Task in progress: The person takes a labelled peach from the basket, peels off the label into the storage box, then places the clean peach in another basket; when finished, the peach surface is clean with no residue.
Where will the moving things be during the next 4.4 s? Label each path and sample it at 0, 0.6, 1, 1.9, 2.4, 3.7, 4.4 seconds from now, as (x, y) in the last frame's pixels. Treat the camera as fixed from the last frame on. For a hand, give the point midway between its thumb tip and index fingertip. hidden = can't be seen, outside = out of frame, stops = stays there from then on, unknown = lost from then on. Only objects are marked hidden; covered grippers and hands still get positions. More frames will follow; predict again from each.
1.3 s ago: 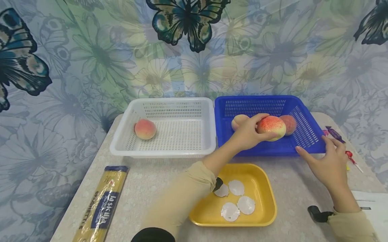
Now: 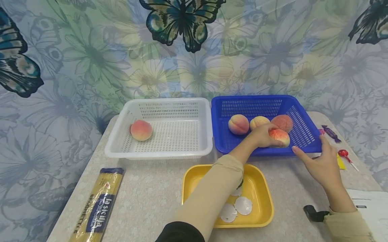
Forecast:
left hand: (276, 136) (276, 138) (275, 136) (269, 159) (163, 136) unknown
right hand: (304, 142) (304, 142) (304, 141) (304, 142) (304, 143) (225, 114) (148, 122)

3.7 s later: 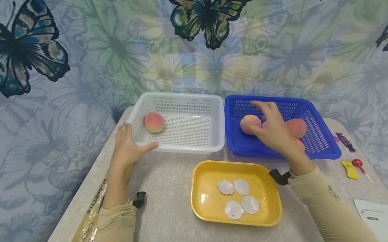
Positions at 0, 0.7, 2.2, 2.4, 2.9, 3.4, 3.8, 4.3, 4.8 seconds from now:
pink and yellow peach: (154, 122) (154, 122) (152, 126) (152, 126) (152, 124) (153, 126) (152, 127) (152, 134) (152, 128)
right hand: (241, 112) (164, 115) (146, 125) (148, 126) (148, 122) (147, 123) (146, 122) (145, 132) (146, 128)

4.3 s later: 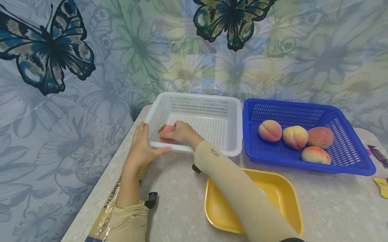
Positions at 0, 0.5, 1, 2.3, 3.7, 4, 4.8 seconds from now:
pink and yellow peach: (169, 134) (169, 128) (180, 121) (225, 138) (223, 143) (216, 139) (215, 138)
round black and yellow label with white back: (162, 128) (162, 124) (174, 115) (223, 130) (271, 145) (278, 172) (234, 209)
right hand: (162, 132) (163, 127) (174, 119) (221, 135) (270, 146) (277, 174) (229, 208)

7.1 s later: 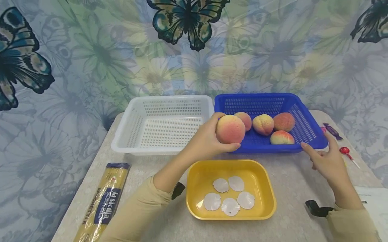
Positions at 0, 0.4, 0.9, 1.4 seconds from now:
pink and yellow peach: (230, 130) (250, 126) (253, 130) (254, 138)
left hand: (229, 131) (249, 126) (252, 129) (253, 137)

